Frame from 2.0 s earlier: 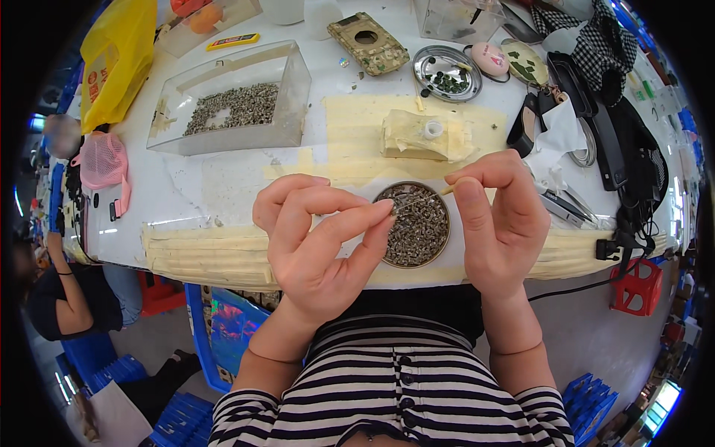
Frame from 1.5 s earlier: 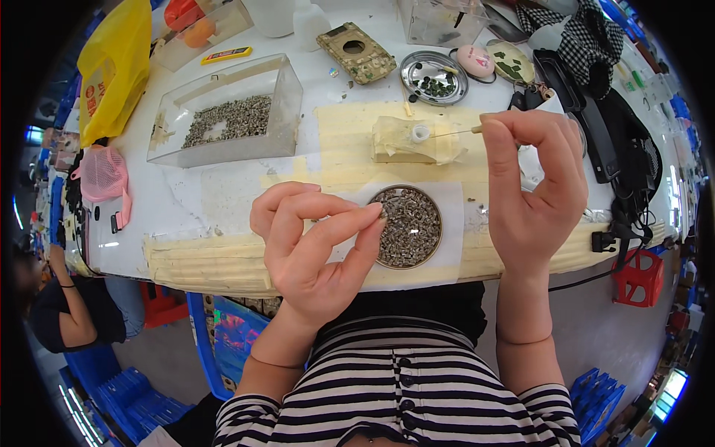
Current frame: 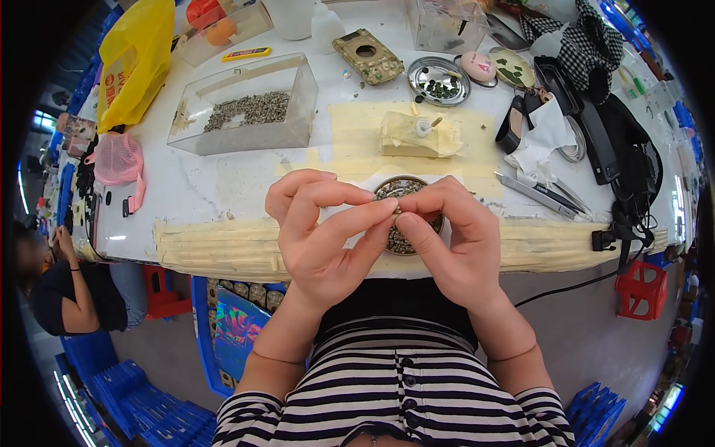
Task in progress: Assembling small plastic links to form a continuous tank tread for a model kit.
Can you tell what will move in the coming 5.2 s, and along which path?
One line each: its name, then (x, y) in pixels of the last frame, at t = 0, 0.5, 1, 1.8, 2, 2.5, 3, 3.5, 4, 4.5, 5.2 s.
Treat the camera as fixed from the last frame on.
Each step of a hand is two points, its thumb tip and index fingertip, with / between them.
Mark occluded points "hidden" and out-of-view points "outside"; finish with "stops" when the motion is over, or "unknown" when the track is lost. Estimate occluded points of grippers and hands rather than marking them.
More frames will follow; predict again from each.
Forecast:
right hand: (397, 222)/(398, 210) (396, 227)/(403, 207) (393, 232)/(397, 208) (398, 227)/(403, 201) (393, 234)/(399, 212) (397, 229)/(400, 207) (394, 227)/(401, 208) (393, 232)/(402, 216) (398, 228)/(406, 204) (407, 210)/(412, 211) (395, 228)/(403, 207)

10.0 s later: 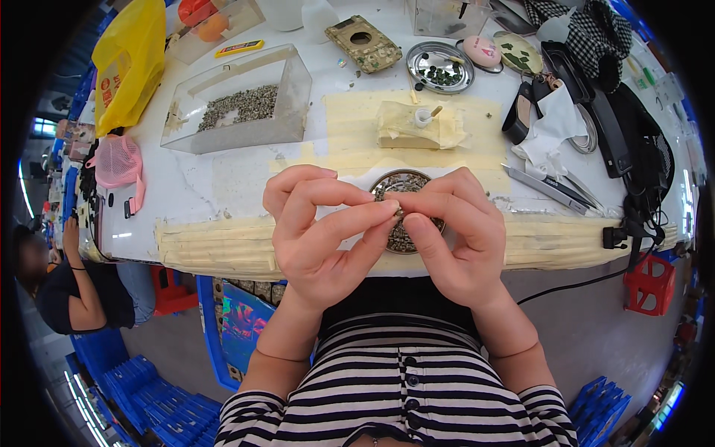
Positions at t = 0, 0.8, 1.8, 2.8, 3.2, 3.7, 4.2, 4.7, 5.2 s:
right hand: (398, 221)/(397, 201) (402, 222)/(405, 202) (402, 222)/(405, 203) (398, 226)/(405, 211) (399, 237)/(408, 219) (398, 227)/(407, 213) (400, 231)/(406, 217) (400, 225)/(403, 210) (398, 236)/(397, 217)

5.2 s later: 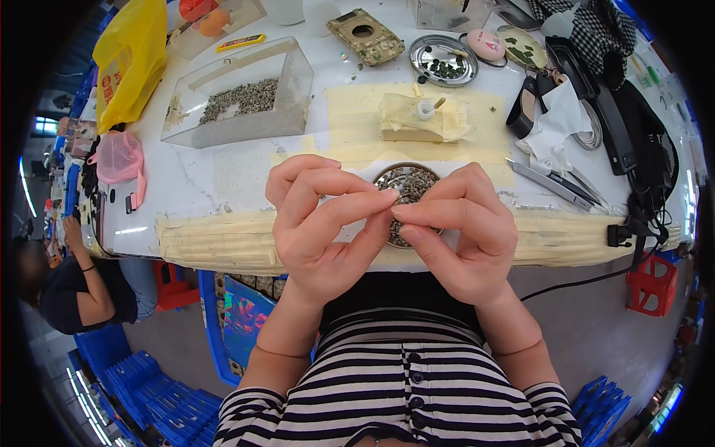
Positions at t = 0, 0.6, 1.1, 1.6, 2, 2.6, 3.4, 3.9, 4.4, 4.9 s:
right hand: (400, 229)/(399, 210) (407, 206)/(419, 205) (410, 211)/(412, 206) (405, 218)/(404, 202) (400, 219)/(405, 205) (404, 215)/(409, 196) (402, 212)/(417, 203) (413, 204)/(417, 203) stops

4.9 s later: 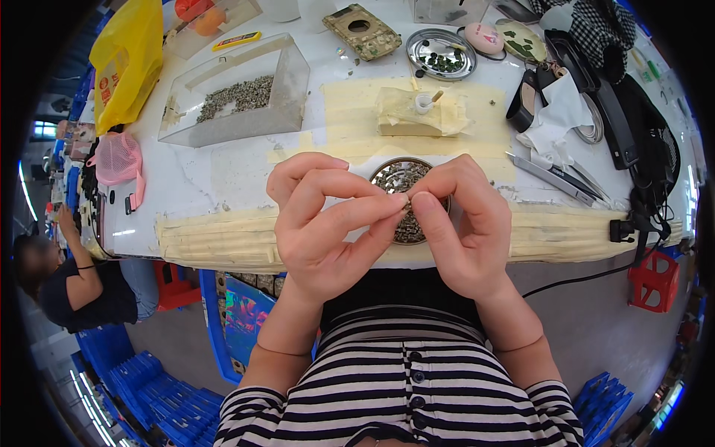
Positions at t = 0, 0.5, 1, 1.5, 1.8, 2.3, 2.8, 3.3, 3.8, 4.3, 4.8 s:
small gray-brown plastic tread link piece: (408, 201) (406, 201) (406, 200) (407, 201) (402, 198) (403, 203) (403, 200) (405, 205) (407, 201) (401, 201) (379, 191)
left hand: (391, 208)/(393, 200) (393, 209)/(394, 194) (401, 212)/(400, 191) (398, 205)/(396, 194) (386, 198)/(387, 191) (396, 206)/(395, 197) (383, 199)/(384, 192) (392, 204)/(393, 198) (394, 204)/(393, 196) (394, 204)/(391, 194) (373, 195)/(369, 183)
right hand: (410, 199)/(416, 201) (411, 200)/(420, 203) (411, 202)/(420, 205) (416, 199)/(422, 200) (421, 209)/(419, 203) (405, 208)/(406, 202) (411, 217)/(419, 208) (404, 207)/(407, 202) (413, 198)/(419, 200) (425, 192)/(427, 185) (448, 102)/(455, 92)

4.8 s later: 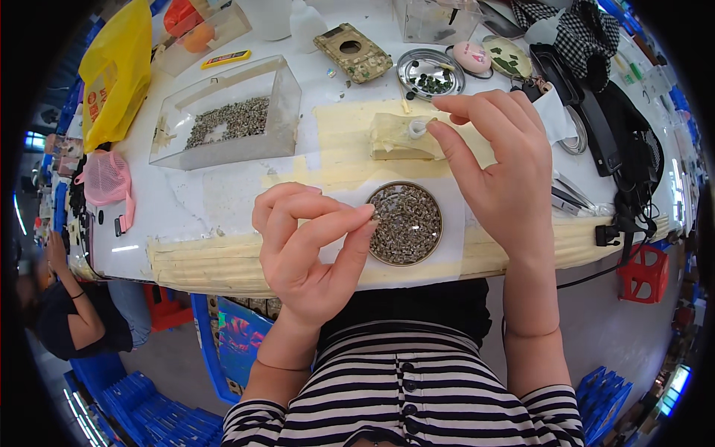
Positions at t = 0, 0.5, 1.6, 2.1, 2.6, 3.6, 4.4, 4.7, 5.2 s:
thin glue applicator needle with tan handle: (432, 120) (439, 169) (424, 186) (438, 117) (425, 118) stops
small gray-brown plastic tread link piece: (374, 217) (372, 212) (376, 210) (373, 211) (375, 219) (381, 214) (389, 218) (385, 216) (382, 215)
right hand: (439, 126)/(446, 116) (441, 164)/(450, 157) (424, 182)/(429, 175) (452, 117)/(457, 115) (376, 225)/(378, 219) (384, 228)/(388, 210) (392, 216)/(398, 217) (390, 219)/(396, 216) (391, 230)/(391, 208)

